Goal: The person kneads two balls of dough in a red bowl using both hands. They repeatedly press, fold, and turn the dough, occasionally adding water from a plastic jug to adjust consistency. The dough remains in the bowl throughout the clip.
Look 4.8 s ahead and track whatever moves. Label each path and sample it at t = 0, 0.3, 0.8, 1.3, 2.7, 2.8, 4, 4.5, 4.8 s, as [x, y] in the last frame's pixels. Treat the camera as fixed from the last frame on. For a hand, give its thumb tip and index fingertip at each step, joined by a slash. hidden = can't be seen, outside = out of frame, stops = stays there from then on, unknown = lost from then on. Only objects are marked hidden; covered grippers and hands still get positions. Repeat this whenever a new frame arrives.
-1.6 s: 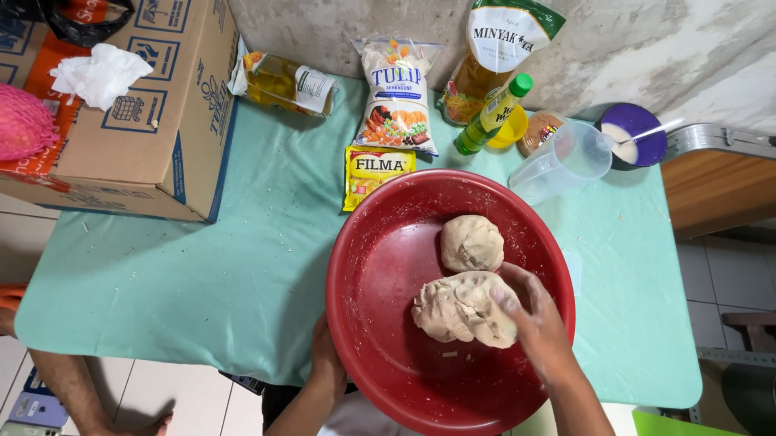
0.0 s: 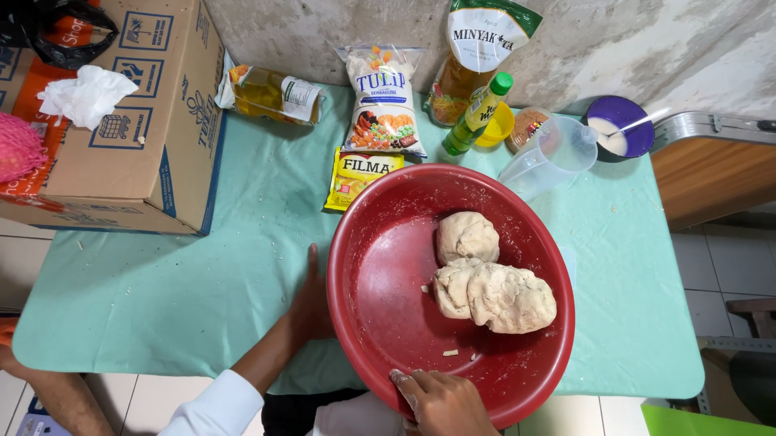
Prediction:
red plastic bowl: [451, 297] [447, 302] [456, 313] [442, 302] [374, 294] [396, 301] [440, 313] stops
larger dough ball: [495, 297] [495, 297] [495, 297] [495, 297] [495, 297] [495, 297] [464, 318] [451, 316] [441, 305]
left hand: [368, 315]/[375, 280] [308, 270]/[314, 260] [357, 305]/[344, 258] [342, 296]/[332, 248] [282, 264]/[279, 230] [297, 285]/[298, 244] [433, 353]/[443, 289] [420, 339]/[428, 306] [409, 317]/[412, 309]
right hand: [411, 415]/[398, 374] [409, 417]/[412, 371] [570, 300]/[576, 312] [555, 304]/[564, 327] [448, 294]/[490, 263] [472, 299]/[509, 271] [478, 351]/[473, 302] [433, 340]/[449, 285] [428, 307]/[441, 295]

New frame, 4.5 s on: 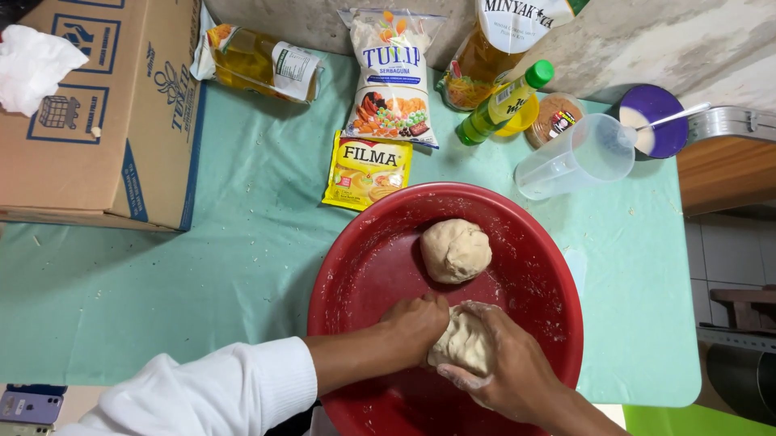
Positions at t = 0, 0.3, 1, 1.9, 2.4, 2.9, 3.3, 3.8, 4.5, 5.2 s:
larger dough ball: [462, 340] [451, 326] [457, 321] [450, 348] [430, 338] [436, 337] [448, 332] [466, 364] [441, 347] [441, 348]
left hand: [421, 348]/[432, 314] [411, 322]/[414, 313] [441, 359]/[423, 307] [418, 372]/[414, 342] [396, 343]/[410, 327] [395, 336]/[403, 314] [411, 330]/[398, 292] [442, 408]/[449, 308] [443, 409]/[384, 377] [437, 401]/[372, 374]
right hand: [443, 369]/[461, 307] [438, 331]/[452, 318] [435, 290]/[455, 282] [434, 394]/[450, 316] [409, 355]/[418, 297] [423, 332]/[420, 302] [432, 320]/[455, 288] [462, 390]/[471, 325] [436, 371]/[421, 339] [419, 325]/[420, 308]

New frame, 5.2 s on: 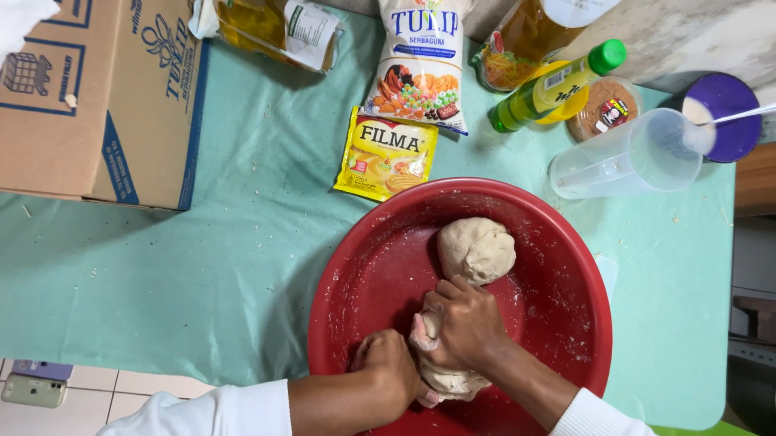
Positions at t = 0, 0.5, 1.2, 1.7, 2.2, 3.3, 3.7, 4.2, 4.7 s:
red plastic bowl: [460, 321] [460, 321] [460, 321] [460, 321] [460, 321] [437, 323] [437, 321] [437, 315] [432, 319]
larger dough ball: [449, 355] [465, 340] [452, 366] [437, 341] [444, 341] [471, 353] [467, 336] [458, 363] [453, 375]
left hand: [438, 405]/[373, 370] [437, 395]/[424, 316] [409, 379]/[396, 341] [372, 351]/[380, 326] [443, 414]/[431, 308] [526, 366]/[510, 336] [533, 338]/[519, 305] [484, 377]/[488, 318] [460, 419]/[490, 316]
right hand: [427, 327]/[428, 308] [453, 345]/[482, 336] [408, 408]/[428, 344] [397, 345]/[422, 321] [424, 323]/[444, 296] [586, 314]/[579, 313] [580, 312]/[577, 315] [576, 320]/[579, 308] [583, 319]/[578, 318]

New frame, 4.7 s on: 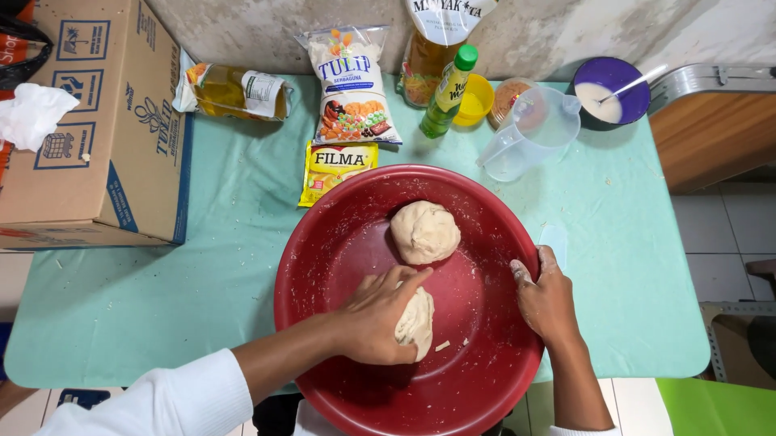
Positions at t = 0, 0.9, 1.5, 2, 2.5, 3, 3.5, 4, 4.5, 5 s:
larger dough ball: [406, 321] [414, 308] [418, 307] [367, 292] [414, 300] [411, 292] [424, 288] [408, 318] [391, 336] [399, 318]
left hand: [415, 355]/[433, 269] [479, 309]/[466, 280] [436, 325]/[421, 273] [382, 339]/[410, 275] [407, 320]/[436, 281] [460, 318]/[453, 318] [480, 330]/[475, 293] [419, 328]/[417, 288] [410, 397]/[442, 352] [440, 374]/[453, 334]

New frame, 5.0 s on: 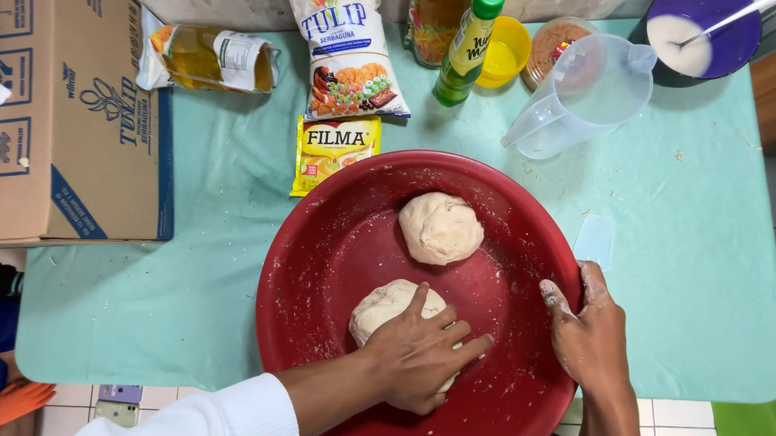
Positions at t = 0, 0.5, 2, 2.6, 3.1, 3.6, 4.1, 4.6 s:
larger dough ball: [400, 329] [408, 313] [368, 334] [405, 301] [375, 329] [369, 356] [402, 378] [390, 371]
left hand: [444, 398]/[461, 350] [489, 348]/[467, 336] [415, 385]/[405, 342] [487, 308]/[449, 317] [435, 362]/[415, 308] [388, 413]/[422, 353] [363, 389]/[435, 344] [404, 414]/[446, 382]
right hand: [550, 283]/[555, 283] [550, 287]/[557, 286] [555, 290]/[558, 289] [553, 286]/[560, 280] [550, 294]/[560, 279] [554, 292]/[555, 286] [557, 293]/[557, 284] [562, 295]/[560, 285]

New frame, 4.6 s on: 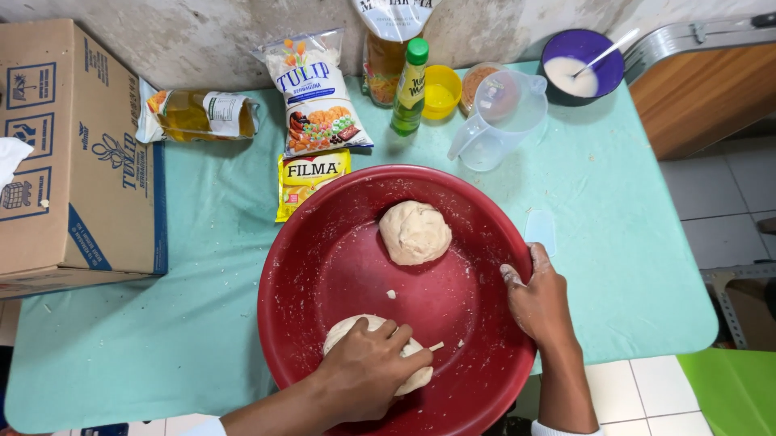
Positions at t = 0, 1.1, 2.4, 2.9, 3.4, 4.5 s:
red plastic bowl: [398, 305] [397, 304] [399, 302] [399, 307] [382, 317] [369, 314]
larger dough ball: [377, 354] [399, 316] [376, 327] [385, 320] [381, 322] [397, 318]
left hand: [393, 390]/[426, 354] [454, 306]/[438, 285] [450, 350]/[419, 317] [454, 319]/[415, 314] [399, 305]/[387, 287] [273, 331]/[249, 279]
right hand: [508, 265]/[507, 259] [498, 269]/[512, 253] [506, 273]/[515, 265] [498, 267]/[524, 239] [375, 361]/[388, 280] [413, 321]/[414, 286]

